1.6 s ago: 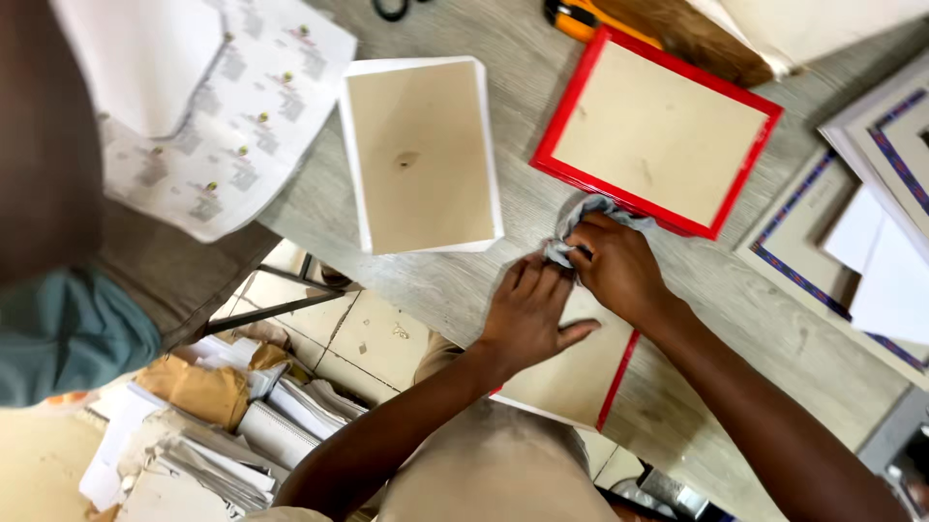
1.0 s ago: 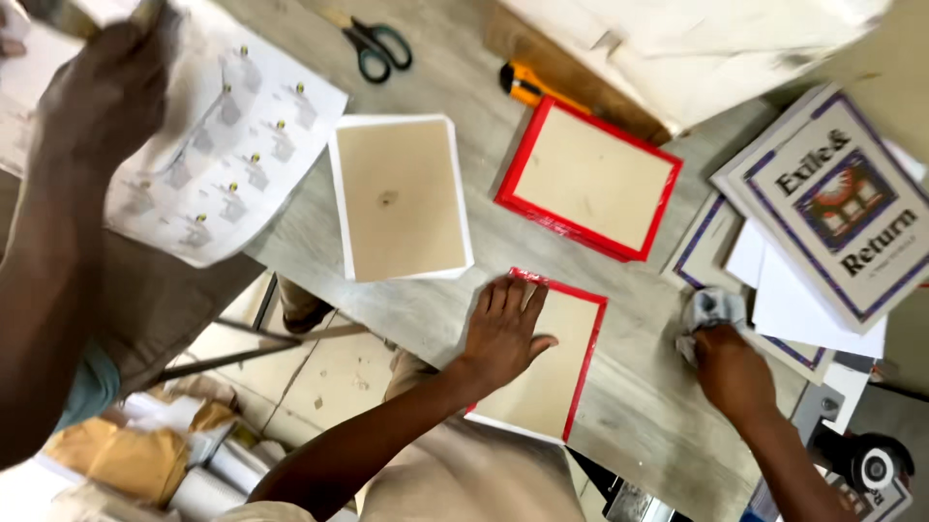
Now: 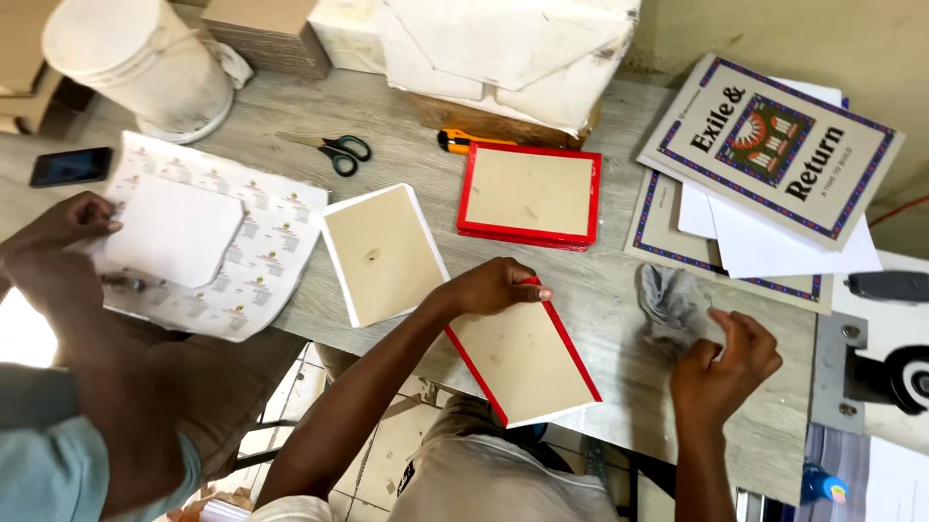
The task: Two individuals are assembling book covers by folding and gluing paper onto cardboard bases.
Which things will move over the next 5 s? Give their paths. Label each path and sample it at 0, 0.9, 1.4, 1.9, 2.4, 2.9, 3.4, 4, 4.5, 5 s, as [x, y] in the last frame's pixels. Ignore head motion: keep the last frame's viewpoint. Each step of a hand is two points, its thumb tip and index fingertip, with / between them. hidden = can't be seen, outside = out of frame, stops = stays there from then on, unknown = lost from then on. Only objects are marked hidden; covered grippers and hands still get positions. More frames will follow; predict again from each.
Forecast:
red-covered cardboard book cover: [523, 352] [508, 349] [512, 339] [528, 306] [586, 381] [606, 420] [609, 411] [594, 409] [532, 359] [507, 358]
grey cloth rag: [671, 304] [650, 307] [638, 308] [653, 344] stops
left hand: [545, 294]/[519, 307] [470, 251]/[467, 302] [442, 267]/[418, 299] [430, 304]/[446, 295] [560, 308]/[555, 268] [584, 323]/[580, 318] [573, 321]/[568, 325] [579, 330]/[586, 339] [507, 331]/[477, 357] [499, 309]/[493, 336]
right hand: [715, 349]/[711, 320] [534, 303]/[538, 320] [679, 285]/[664, 299] [617, 328]/[600, 332] [593, 319]/[576, 323] [601, 327]/[589, 352] [592, 329]/[576, 349] [605, 341]/[595, 364] [655, 324]/[645, 275] [502, 311]/[517, 308]

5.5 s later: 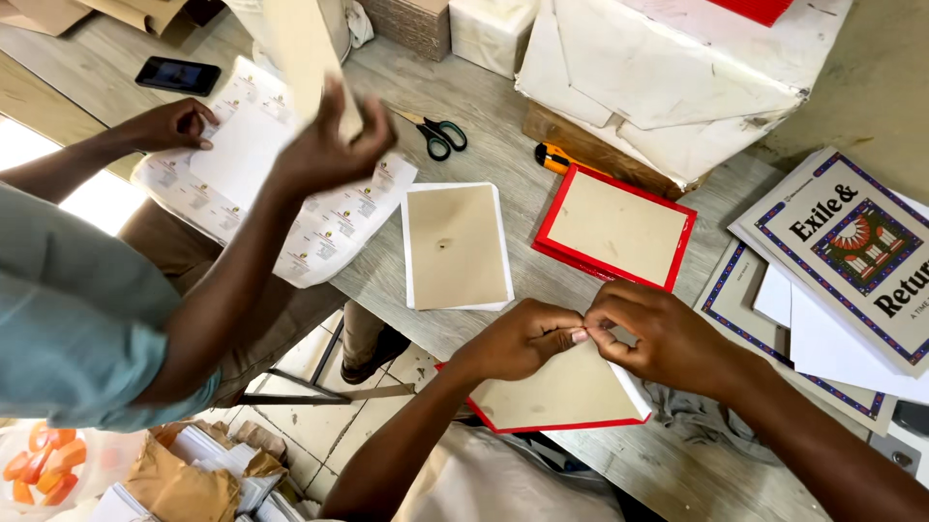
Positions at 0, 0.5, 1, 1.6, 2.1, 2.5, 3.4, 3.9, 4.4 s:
red-covered cardboard book cover: [549, 384] [551, 380] [563, 358] [570, 381] [564, 369] stops
grey cloth rag: [704, 421] [704, 421] [704, 421] [704, 421] [704, 421] [704, 421] [681, 288] [699, 289] [666, 272]
left hand: [576, 329]/[584, 350] [569, 309]/[563, 337] [536, 273]/[543, 303] [546, 305]/[556, 301] [554, 312]/[553, 292] [580, 326]/[587, 312] [591, 341]/[592, 319] [593, 342]/[594, 312] [579, 337]/[560, 299]
right hand: [593, 327]/[598, 337] [596, 340]/[580, 334] [683, 346]/[642, 337] [646, 350]/[642, 338] [635, 326]/[628, 318] [604, 339]/[619, 322] [620, 331]/[618, 330] [631, 337]/[631, 343] [600, 313]/[603, 318]

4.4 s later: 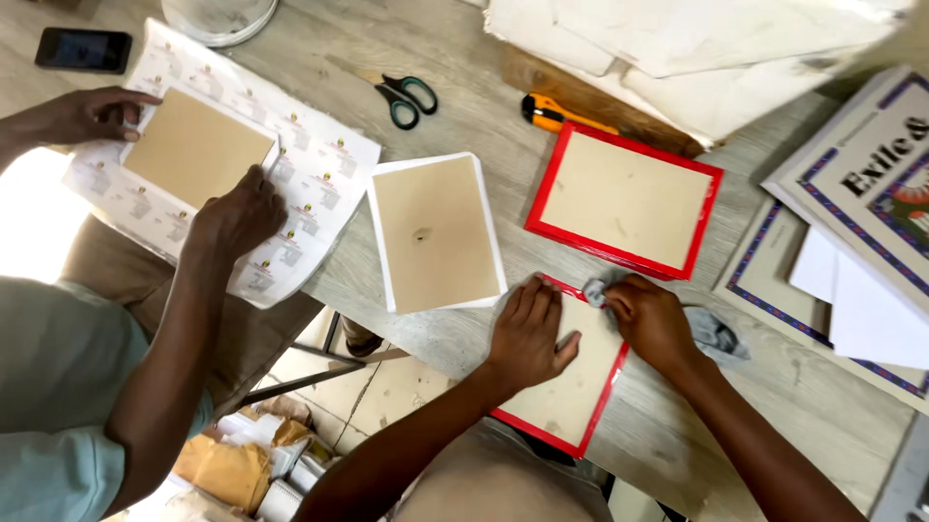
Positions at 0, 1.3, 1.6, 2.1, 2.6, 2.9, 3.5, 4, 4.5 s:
red-covered cardboard book cover: [563, 367] [562, 365] [564, 370] [618, 256] [628, 201] stops
cardboard book cover with dark spot: [436, 233] [436, 233] [436, 233] [436, 233] [434, 239] [445, 232] [555, 349] [565, 413] [565, 380]
grey cloth rag: [682, 319] [772, 386] [780, 437] stops
left hand: [580, 337]/[558, 292] [493, 391]/[481, 415] [511, 413]/[494, 443] [543, 331]/[547, 311] [398, 262]/[344, 241] [410, 254]/[406, 245] [523, 402]/[520, 383] [524, 379]/[545, 366] [530, 332]/[534, 310]
right hand: [605, 300]/[608, 305] [736, 401]/[711, 393] [821, 437]/[813, 404] [751, 302]/[739, 266] [703, 329]/[702, 319] [613, 368]/[609, 353] [618, 414]/[612, 369] [612, 423]/[606, 407] [633, 381]/[645, 358]

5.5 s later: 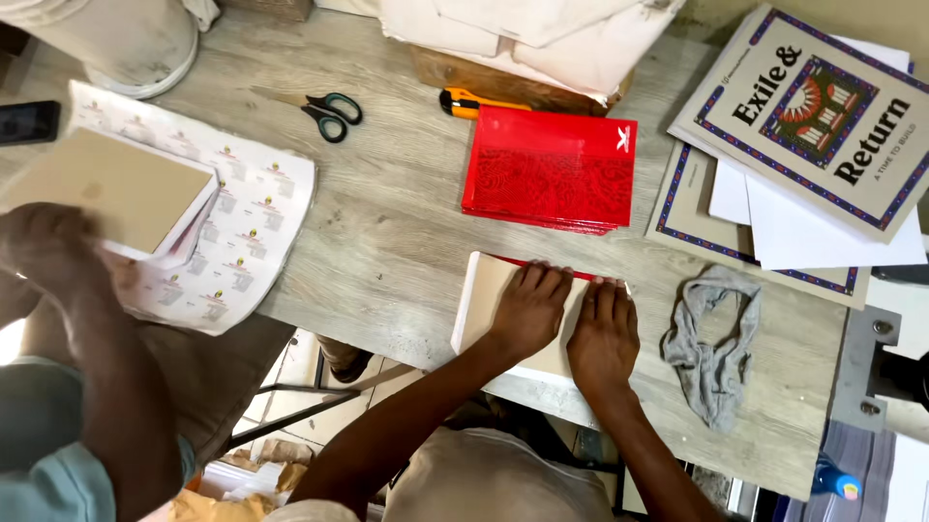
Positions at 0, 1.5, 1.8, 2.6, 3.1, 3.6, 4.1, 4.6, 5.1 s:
cardboard book cover with dark spot: [540, 319] [546, 322] [543, 319] [541, 325] [538, 366] [569, 353] [545, 393] [542, 377] [558, 319]
left hand: [560, 300]/[570, 273] [542, 313]/[517, 268] [554, 309]/[541, 260] [553, 312]/[531, 265] [529, 329]/[503, 333] [498, 332]/[496, 286] [504, 337]/[504, 326] [487, 335]/[492, 317] [506, 272]/[504, 254]
right hand: [589, 313]/[597, 281] [539, 296]/[523, 255] [550, 308]/[545, 278] [604, 372]/[581, 351] [557, 453]/[540, 453] [619, 364]/[623, 360] [604, 369]/[594, 364] [611, 348]/[606, 341] [626, 293]/[626, 277]

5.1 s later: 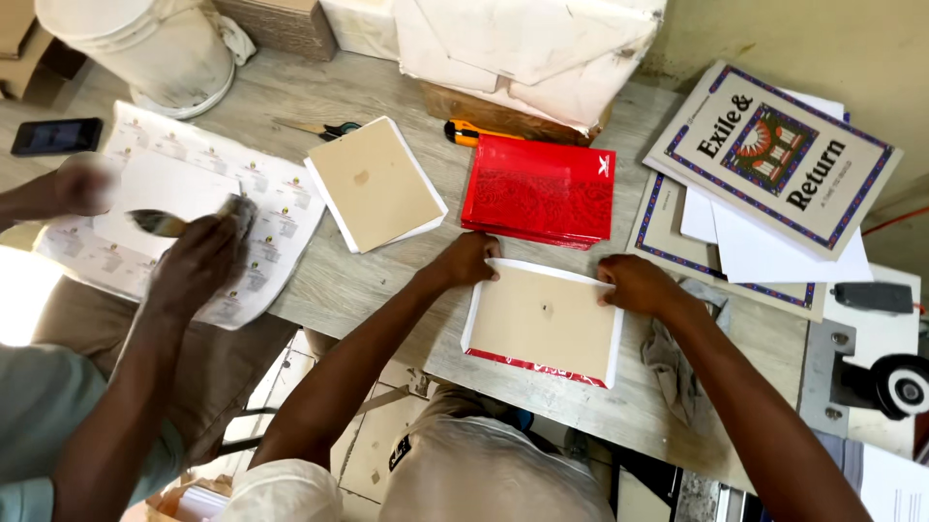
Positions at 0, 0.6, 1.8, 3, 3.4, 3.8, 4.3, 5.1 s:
cardboard book cover with dark spot: [544, 322] [541, 322] [543, 320] [549, 320] [545, 319] [546, 324] [551, 345] [540, 348]
left hand: [498, 279]/[497, 263] [548, 297]/[566, 264] [562, 325]/[564, 267] [537, 320]/[512, 269] [549, 320]/[510, 272] [547, 325]/[508, 276] [546, 329]/[523, 282] [502, 281]/[501, 311]
right hand: [606, 300]/[607, 285] [589, 315]/[595, 292] [566, 325]/[571, 287] [542, 317]/[538, 277] [580, 327]/[583, 282] [588, 330]/[590, 289] [538, 399]/[519, 411] [627, 321]/[610, 315]

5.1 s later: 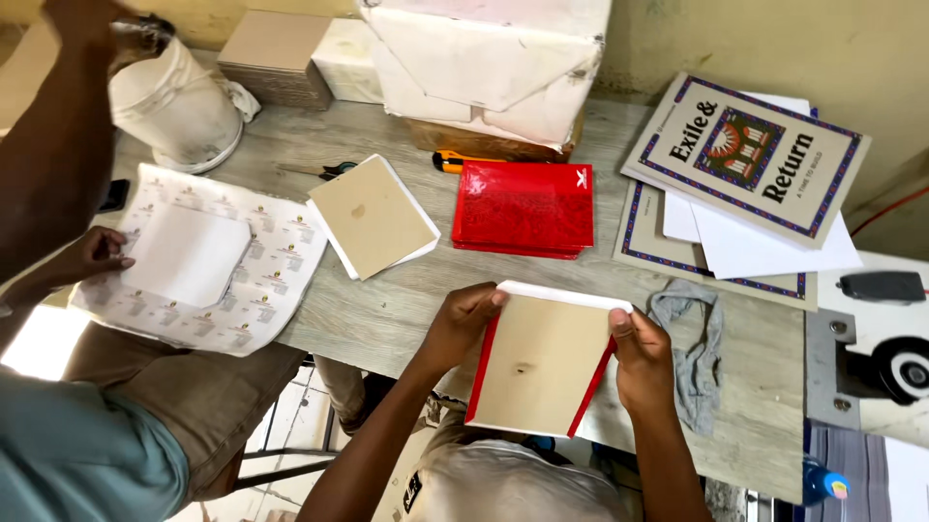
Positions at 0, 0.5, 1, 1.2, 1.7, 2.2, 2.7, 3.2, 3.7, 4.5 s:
cardboard book cover with dark spot: [544, 358] [540, 338] [611, 354] [625, 369] [619, 376] [600, 386] [571, 347] [548, 370] [537, 377] [528, 385]
left hand: [498, 292]/[500, 321] [482, 270]/[488, 304] [591, 282]/[581, 283] [590, 293]/[582, 293] [584, 291]/[577, 307] [566, 302]/[569, 308] [495, 317]/[527, 299] [487, 319]/[507, 335] [480, 320]/[492, 340] [470, 326]/[481, 348]
right hand: [632, 327]/[615, 322] [612, 303]/[595, 305] [597, 295]/[586, 303] [605, 310]/[594, 317] [589, 316]/[578, 324] [577, 325]/[569, 335] [635, 311]/[626, 325] [637, 311]/[618, 333] [613, 315]/[591, 327] [613, 323]/[599, 345]

